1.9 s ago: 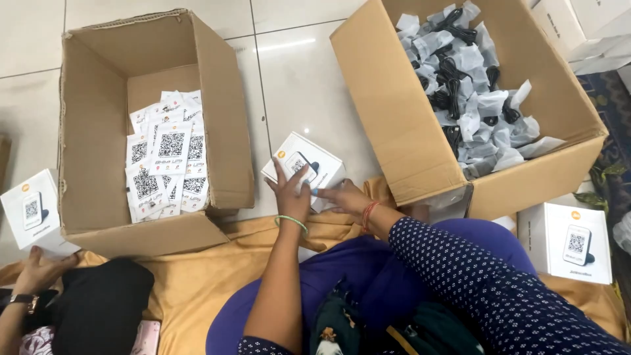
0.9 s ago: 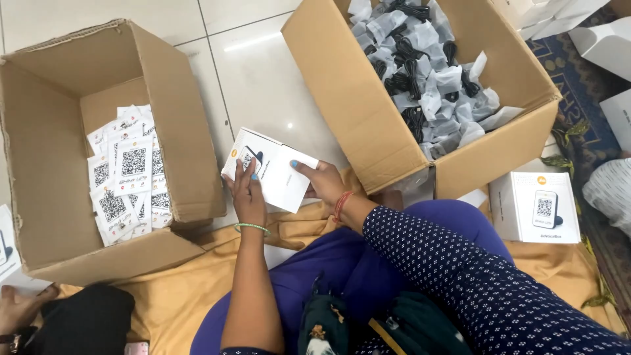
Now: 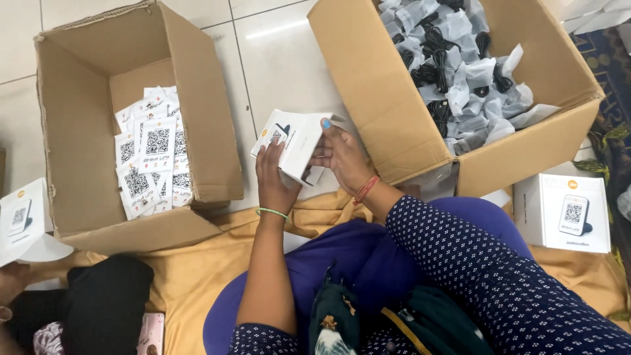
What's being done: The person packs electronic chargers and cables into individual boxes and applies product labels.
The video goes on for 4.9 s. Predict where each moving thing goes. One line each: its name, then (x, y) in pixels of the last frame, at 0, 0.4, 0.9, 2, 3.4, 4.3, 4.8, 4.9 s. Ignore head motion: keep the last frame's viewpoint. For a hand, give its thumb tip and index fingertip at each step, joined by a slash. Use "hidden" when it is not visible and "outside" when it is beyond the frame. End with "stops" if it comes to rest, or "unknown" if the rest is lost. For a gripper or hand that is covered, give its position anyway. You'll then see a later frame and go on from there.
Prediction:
white JioVoiceBox product box: (294, 145) (303, 151) (307, 166) (309, 157) (309, 156) (306, 150) (310, 164) (312, 159)
wrapped charger with coiled black cable: hidden hidden hidden hidden hidden (350, 167) (342, 131) (338, 132)
left hand: (302, 178)/(280, 143) (282, 164)/(277, 144) (275, 161)/(275, 147) (292, 171)/(281, 152) (289, 167)/(278, 149) (299, 192)/(280, 145) (294, 178)/(299, 172) (303, 159)/(300, 151)
right hand: (326, 122)/(310, 131) (312, 179)/(308, 177) (318, 195)/(298, 183) (296, 168)/(292, 157) (296, 168)/(291, 156) (361, 177)/(331, 156) (349, 142)/(338, 110) (346, 142)/(335, 111)

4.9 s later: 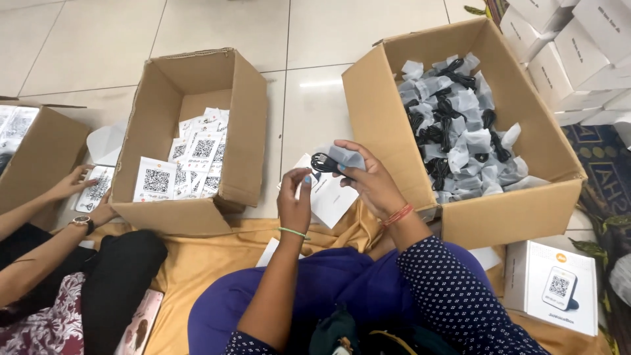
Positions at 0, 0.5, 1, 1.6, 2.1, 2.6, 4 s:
white JioVoiceBox product box: (320, 192) (320, 192) (320, 192) (320, 192) (326, 181) (322, 179) (317, 180)
wrapped charger with coiled black cable: (337, 161) (356, 152) (451, 123) hidden hidden hidden hidden
left hand: (309, 181)/(308, 174) (342, 152)/(344, 144) (447, 113)/(444, 103) (349, 154)/(349, 142) (305, 195)/(289, 186) (320, 190)/(299, 185) (296, 186)/(286, 161)
right hand: (342, 170)/(338, 145) (366, 154)/(368, 135) (460, 126)/(477, 123) (403, 124)/(414, 109) (347, 174)/(361, 146) (342, 177)/(351, 164) (329, 226)/(321, 215)

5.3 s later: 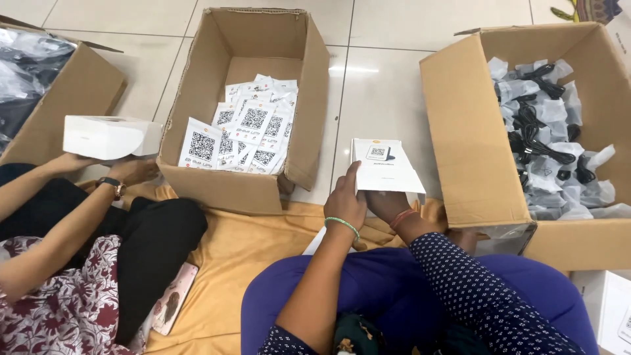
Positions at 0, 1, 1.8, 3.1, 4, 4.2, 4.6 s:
left hand: (359, 195)/(357, 162) (357, 193)/(356, 165) (355, 217)/(353, 183) (349, 176)/(342, 162) (341, 173)/(340, 161) (343, 177)/(341, 165) (341, 179)/(343, 180)
right hand: (366, 186)/(363, 177) (365, 188)/(361, 182) (382, 207)/(390, 177) (403, 167)/(405, 158) (405, 172)/(402, 159) (402, 176)/(403, 163) (398, 190)/(396, 165)

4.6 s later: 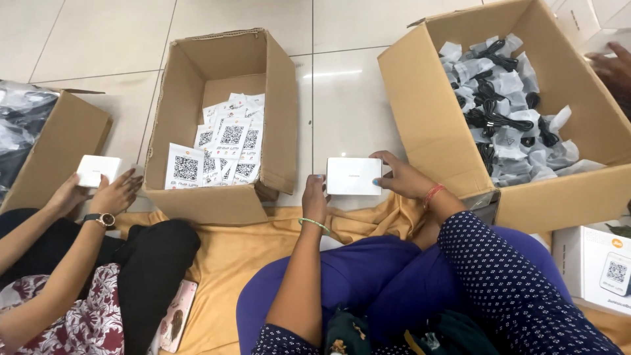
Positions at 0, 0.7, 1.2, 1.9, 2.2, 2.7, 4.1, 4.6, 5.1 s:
white JioVoiceBox product box: (354, 177) (351, 180) (361, 143) outside outside outside hidden hidden hidden
white JioVoiceBox product box: (99, 173) (99, 173) (99, 173) (99, 173) (99, 173) (99, 173) (187, 320) (375, 182) (360, 151)
left hand: (321, 180)/(324, 180) (339, 188)/(326, 185) (342, 179)/(330, 164) outside (623, 265)/(602, 274) (547, 184)/(524, 147) (202, 323)/(168, 313) (316, 159)/(300, 136) (345, 169)/(318, 157)
right hand: (374, 182)/(370, 158) (360, 199)/(370, 177) (375, 155)/(386, 122) outside outside outside (228, 298)/(214, 250) (389, 167)/(382, 144) (371, 174)/(367, 184)

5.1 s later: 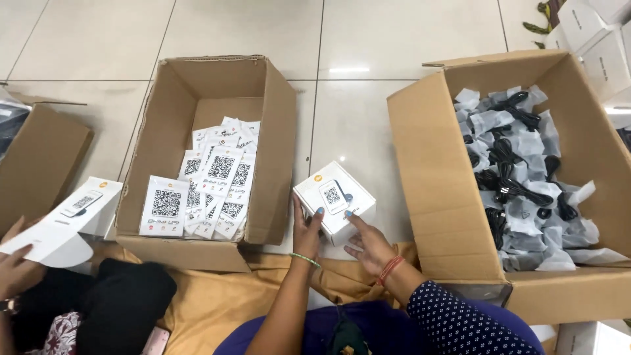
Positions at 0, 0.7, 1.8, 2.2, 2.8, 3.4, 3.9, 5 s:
white JioVoiceBox product box: (334, 200) (333, 205) (342, 205) (337, 207) (335, 213) (335, 214) (337, 208) (338, 208)
left hand: (322, 210)/(296, 193) (310, 203)/(304, 189) (335, 224)/(310, 189) (320, 211)/(305, 188) (315, 208)/(303, 190) (312, 208)/(304, 190) (317, 207)/(303, 188) (317, 206)/(303, 188)
right hand: (350, 215)/(347, 222) (355, 218)/(354, 230) (343, 216)/(336, 211) (350, 256)/(347, 242) (340, 280)/(332, 252) (338, 231)/(336, 223) (342, 231)/(324, 213) (332, 247)/(324, 216)

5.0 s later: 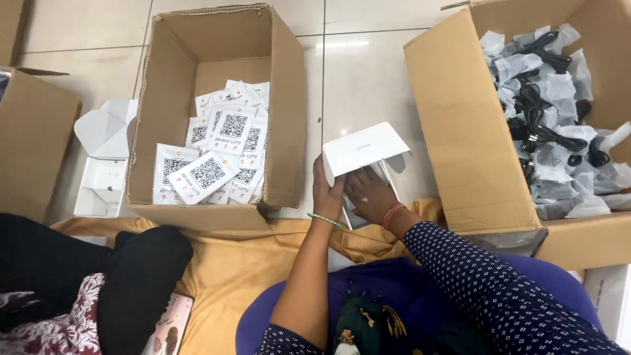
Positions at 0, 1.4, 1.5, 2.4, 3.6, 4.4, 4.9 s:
white JioVoiceBox product box: (363, 173) (368, 169) (370, 171) (375, 171) (378, 175) (579, 182) (579, 182)
wrapped charger with coiled black cable: hidden hidden hidden hidden (415, 199) (463, 138) (619, 112)
left hand: (343, 170)/(327, 151) (364, 184)/(336, 152) (365, 185)/(338, 154) (367, 187)/(342, 156) (363, 189)/(338, 152) (453, 140)/(443, 110) (622, 109)/(625, 91)
right hand: (355, 214)/(346, 182) (384, 177)/(387, 178) (380, 190)/(382, 190) (360, 184)/(358, 177) (423, 200)/(401, 183) (474, 141)/(467, 113) (618, 109)/(614, 95)

